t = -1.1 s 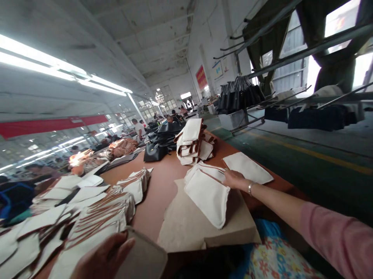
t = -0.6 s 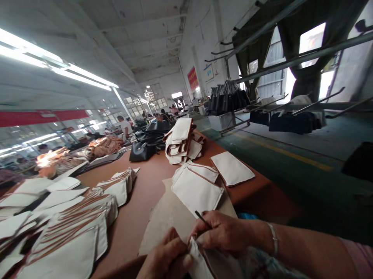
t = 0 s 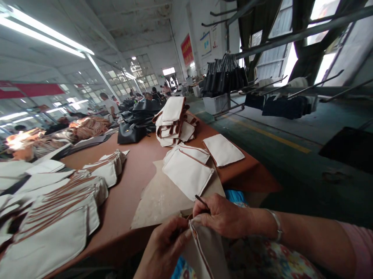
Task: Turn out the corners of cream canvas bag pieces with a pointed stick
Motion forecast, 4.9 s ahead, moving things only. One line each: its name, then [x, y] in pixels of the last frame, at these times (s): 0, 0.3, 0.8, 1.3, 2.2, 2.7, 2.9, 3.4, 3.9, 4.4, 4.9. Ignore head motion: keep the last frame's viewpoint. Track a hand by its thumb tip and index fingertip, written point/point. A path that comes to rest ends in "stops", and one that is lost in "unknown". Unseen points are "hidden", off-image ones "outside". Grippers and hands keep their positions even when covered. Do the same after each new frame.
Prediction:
cream canvas bag piece with brown trim: [204, 252] [204, 251] [202, 249] [202, 243] [203, 244] [203, 244] [204, 244] [207, 244] [210, 247] [210, 240] [208, 235]
thin dark pointed stick: [202, 202] [201, 203] [201, 202] [206, 194] [199, 199] [200, 198] [201, 199] [203, 198] hidden hidden hidden
left hand: [194, 230]/[192, 238] [194, 227]/[194, 241] [188, 226]/[191, 237] [189, 219]/[188, 231] [197, 220]/[194, 231] [198, 219]/[195, 227] [200, 218]/[194, 230] [201, 218]/[199, 225] [202, 219]/[200, 230] [202, 217]/[200, 225] [200, 220]/[197, 230]
right hand: [197, 222]/[197, 223] [198, 220]/[200, 223] [197, 220]/[201, 223] [198, 211]/[198, 217] [199, 221]/[198, 216] [201, 220]/[199, 216] [203, 217]/[199, 216] [204, 217]/[203, 216] [205, 216]/[203, 215] [209, 209]/[216, 215] [208, 196]/[215, 204]

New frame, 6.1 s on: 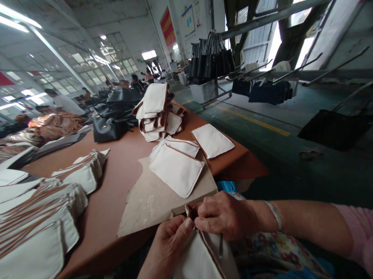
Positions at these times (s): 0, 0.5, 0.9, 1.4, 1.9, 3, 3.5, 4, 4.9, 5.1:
cream canvas bag piece with brown trim: [204, 256] [204, 249] [204, 245] [207, 249] [206, 252] [199, 250] [205, 259] [213, 270] [211, 256] [210, 256]
thin dark pointed stick: [221, 244] [216, 195] [211, 197] [198, 197] [197, 204] hidden hidden [196, 220] [203, 199] [199, 202]
red-handled pliers: hidden hidden hidden hidden hidden [235, 261] [239, 229] hidden hidden hidden
left hand: [196, 221]/[197, 234] [195, 227]/[187, 243] [191, 225]/[183, 241] [191, 222]/[187, 238] [199, 226]/[198, 238] [195, 243]/[189, 253] unknown
right hand: [208, 231]/[199, 231] [212, 218]/[201, 207] [207, 221]/[204, 219] [201, 226]/[197, 226] [200, 227]/[200, 225] [202, 243]/outside [218, 197]/[218, 222] [194, 250]/[200, 243] [201, 221]/[205, 222] [199, 227]/[201, 227]

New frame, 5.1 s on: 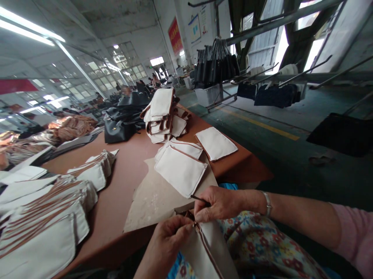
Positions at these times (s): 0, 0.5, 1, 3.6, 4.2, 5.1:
cream canvas bag piece with brown trim: [209, 250] [210, 252] [214, 236] [192, 260] outside outside
thin dark pointed stick: [200, 200] [204, 192] [212, 182] hidden [206, 221] [205, 223]
left hand: [194, 224]/[194, 235] [195, 230]/[194, 238] [198, 222]/[202, 227] [198, 264]/[192, 261] [195, 249]/[196, 260] [201, 248]/[202, 265]
right hand: [199, 222]/[201, 223] [200, 219]/[203, 220] [207, 199]/[199, 183] unknown

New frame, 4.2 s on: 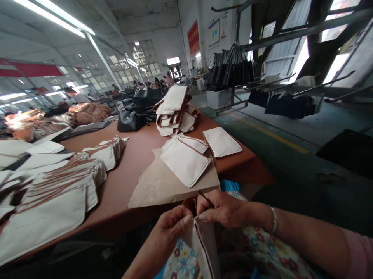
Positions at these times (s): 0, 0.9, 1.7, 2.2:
cream canvas bag piece with brown trim: [205, 248] [210, 258] [212, 262] [210, 262]
thin dark pointed stick: [206, 199] [205, 202] [207, 206] [211, 209]
left hand: [194, 217]/[193, 228] [199, 220]/[199, 234] [200, 229]/[201, 241] [199, 230]/[200, 239]
right hand: [202, 223]/[203, 223] [203, 223]/[200, 217] [206, 234]/[204, 231] [207, 226]/[204, 231]

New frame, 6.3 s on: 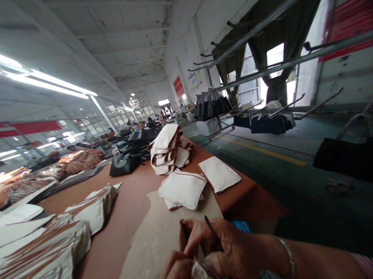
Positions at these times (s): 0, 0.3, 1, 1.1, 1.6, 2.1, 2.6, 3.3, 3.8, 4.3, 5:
cream canvas bag piece with brown trim: [200, 267] outside outside outside outside outside outside outside outside outside outside
thin dark pointed stick: [212, 230] [208, 250] outside [206, 267] [210, 259] [207, 249] [211, 257] [217, 270] [226, 270] [224, 240] [212, 235]
right hand: [207, 273]/[192, 263] outside outside outside outside outside outside outside outside [224, 276]/[228, 278] [212, 265]/[214, 258]

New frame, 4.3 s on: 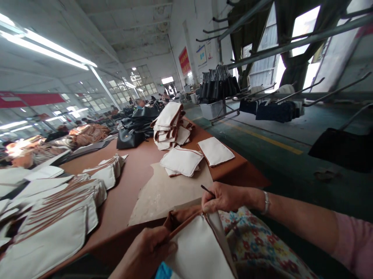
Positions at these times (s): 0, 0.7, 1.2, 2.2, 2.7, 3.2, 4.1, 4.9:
cream canvas bag piece with brown trim: [198, 247] [193, 249] [197, 258] [200, 249] [207, 257] [205, 246] [209, 262] [207, 257]
thin dark pointed stick: [208, 191] [200, 189] [196, 203] [207, 196] [206, 240] [207, 189] [204, 237] [200, 210]
left hand: [181, 242]/[171, 260] [161, 254]/[157, 260] [191, 257]/[183, 243] [193, 235]/[195, 238] [200, 237]/[203, 244] [198, 233]/[197, 242] [203, 240]/[203, 248] [206, 237]/[203, 248]
right hand: [204, 210]/[208, 213] [197, 205]/[199, 203] [193, 238]/[192, 227] [199, 205]/[198, 207] [206, 237]/[205, 236] [203, 208]/[202, 206] [206, 235]/[203, 233] [201, 234]/[200, 227]

